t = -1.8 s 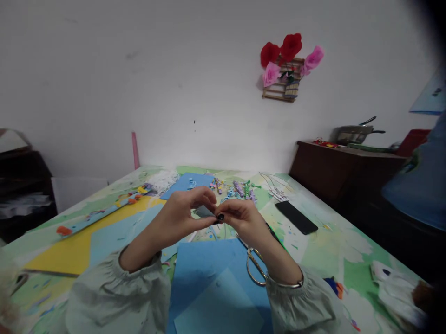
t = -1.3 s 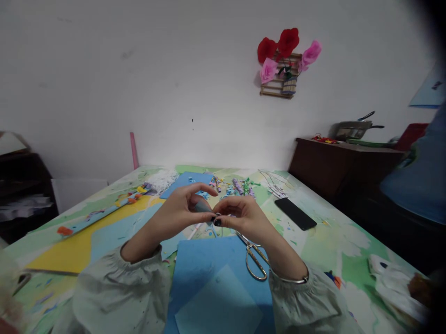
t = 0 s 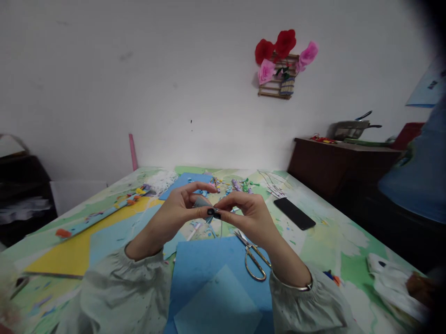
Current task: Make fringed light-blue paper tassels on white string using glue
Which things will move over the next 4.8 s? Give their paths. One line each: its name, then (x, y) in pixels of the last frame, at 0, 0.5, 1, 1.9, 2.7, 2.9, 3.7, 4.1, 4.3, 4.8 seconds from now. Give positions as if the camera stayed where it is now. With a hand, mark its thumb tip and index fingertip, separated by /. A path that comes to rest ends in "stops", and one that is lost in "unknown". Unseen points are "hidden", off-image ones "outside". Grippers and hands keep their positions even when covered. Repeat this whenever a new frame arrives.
light-blue paper tassel on white string: (211, 217) (212, 218) (212, 219) (214, 222) (215, 204) (215, 204) (214, 209) stops
left hand: (216, 208)/(215, 191) (216, 210)/(216, 191) (217, 211)/(217, 190) (218, 216)/(220, 198) (215, 198)/(208, 189) (215, 199)/(208, 189) (214, 204)/(208, 192) stops
right hand: (215, 212)/(213, 212) (217, 212)/(215, 212) (216, 215)/(215, 214) (219, 211)/(219, 214) (222, 200)/(218, 199) (222, 201)/(219, 201) (220, 205)/(218, 205) (221, 204)/(218, 201) (222, 205)/(218, 202) (219, 207)/(216, 205)

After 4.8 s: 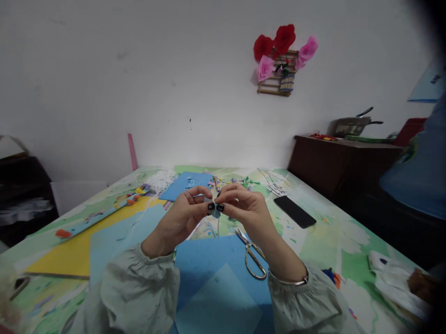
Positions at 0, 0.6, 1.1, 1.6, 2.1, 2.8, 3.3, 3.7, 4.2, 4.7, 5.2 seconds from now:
light-blue paper tassel on white string: (216, 211) (217, 213) (217, 212) (218, 206) (217, 210) (217, 213) (213, 218) (211, 228) (212, 221) (215, 216) (215, 214)
left hand: (217, 206)/(212, 198) (219, 206)/(212, 199) (218, 207)/(209, 198) (218, 202)/(208, 197) (218, 204)/(208, 198) (220, 205)/(208, 196) (215, 210)/(212, 197) (215, 222)/(214, 206) (218, 215)/(216, 201) (219, 210)/(213, 197) (217, 207)/(210, 198)
right hand: (219, 206)/(216, 204) (219, 205)/(220, 196) (224, 206)/(214, 203) (227, 202)/(223, 202) (226, 204)/(218, 202) (222, 205)/(218, 204) (219, 211)/(215, 212) (217, 213)/(213, 217) (226, 208)/(220, 216) (228, 212)/(219, 210) (225, 207)/(219, 210)

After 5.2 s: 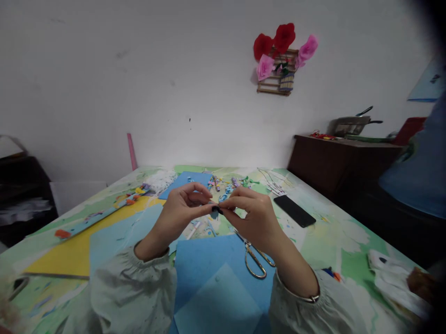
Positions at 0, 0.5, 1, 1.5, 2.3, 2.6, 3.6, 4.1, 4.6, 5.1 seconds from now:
light-blue paper tassel on white string: (215, 213) (214, 214) (213, 216) (210, 222) (213, 216) (217, 202) (215, 212) (218, 208) (219, 198) (221, 198)
left hand: (217, 207)/(210, 197) (217, 208)/(210, 200) (217, 210)/(209, 199) (215, 217)/(212, 205) (217, 210)/(214, 197) (217, 207)/(215, 193) (218, 213)/(225, 190) (219, 210)/(224, 192) (213, 203)/(216, 202) (215, 204)/(218, 200)
right hand: (224, 207)/(219, 210) (224, 208)/(219, 216) (224, 209)/(220, 216) (221, 214)/(217, 225) (227, 207)/(219, 212) (223, 202)/(225, 213) (220, 211)/(220, 217) (224, 208)/(220, 212) (229, 198)/(224, 200) (229, 198)/(224, 201)

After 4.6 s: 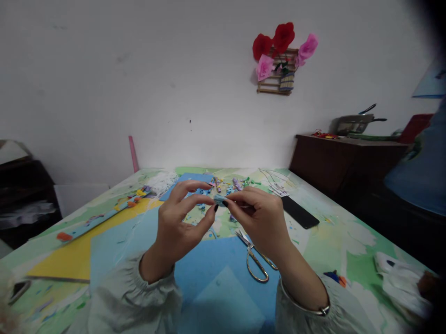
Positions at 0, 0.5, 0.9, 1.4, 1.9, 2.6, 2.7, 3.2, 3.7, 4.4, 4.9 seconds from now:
light-blue paper tassel on white string: (219, 199) (220, 199) (220, 200) (220, 206) (220, 211) (218, 210) (218, 210) (217, 215) (223, 220) (223, 223) (224, 218)
left hand: (212, 205)/(216, 204) (214, 206)/(218, 202) (213, 208)/(218, 202) (213, 207)/(218, 208) (215, 208)/(216, 209) (199, 197)/(195, 209) (201, 195)/(199, 206) (223, 221)/(226, 207) (229, 233)/(236, 216) (227, 224)/(233, 224) (220, 216)/(224, 217)
right hand: (229, 200)/(224, 202) (229, 200)/(224, 203) (229, 201)/(224, 205) (228, 204)/(221, 208) (227, 208)/(222, 212) (227, 208)/(222, 210) (227, 208)/(222, 211) (226, 215)/(220, 219) (231, 217)/(228, 225) (235, 220)/(232, 232) (240, 203)/(237, 212)

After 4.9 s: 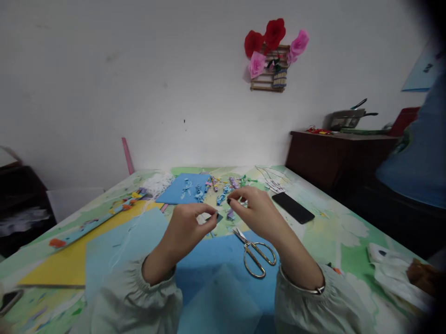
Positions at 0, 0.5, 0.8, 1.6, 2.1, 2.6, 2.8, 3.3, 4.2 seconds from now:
light-blue paper tassel on white string: (218, 217) (213, 210) (213, 212) (211, 225) (216, 262) (218, 264) (217, 264) (219, 268) (213, 280)
left hand: (215, 215)/(218, 216) (210, 205)/(213, 205) (212, 207)/(216, 204) (213, 220)/(213, 220) (220, 258)/(220, 257) (220, 262)/(223, 258) (219, 260)/(223, 257) (217, 267)/(224, 259) (217, 274)/(217, 276)
right hand: (234, 201)/(231, 210) (216, 209)/(216, 216) (219, 209)/(217, 216) (224, 210)/(226, 218) (220, 261)/(221, 261) (223, 263)/(220, 265) (222, 265)/(219, 265) (224, 265)/(221, 268) (221, 276)/(217, 283)

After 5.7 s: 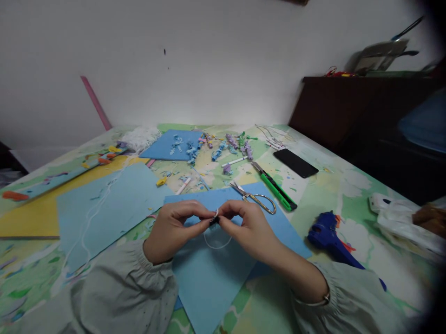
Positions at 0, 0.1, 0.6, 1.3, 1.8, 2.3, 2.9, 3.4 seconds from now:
light-blue paper tassel on white string: (215, 222) (215, 222) (215, 222) (207, 217) (208, 219) (210, 220) (213, 229) (214, 230)
blue hot glue gun: (332, 239) (332, 239) (332, 239) (332, 239) (334, 241) (280, 251) (268, 254) (268, 253)
left hand: (213, 220)/(217, 219) (213, 220)/(216, 219) (215, 222)/(216, 221) (207, 214)/(204, 216) (209, 215)/(206, 219) (210, 215)/(208, 219) (214, 222)/(212, 229) (215, 224)/(213, 230)
right hand: (222, 219)/(214, 221) (222, 219)/(214, 221) (222, 218)/(212, 221) (323, 254)/(316, 242) (334, 249)/(335, 239) (286, 260)/(260, 261) (273, 264)/(261, 288) (272, 262)/(259, 284)

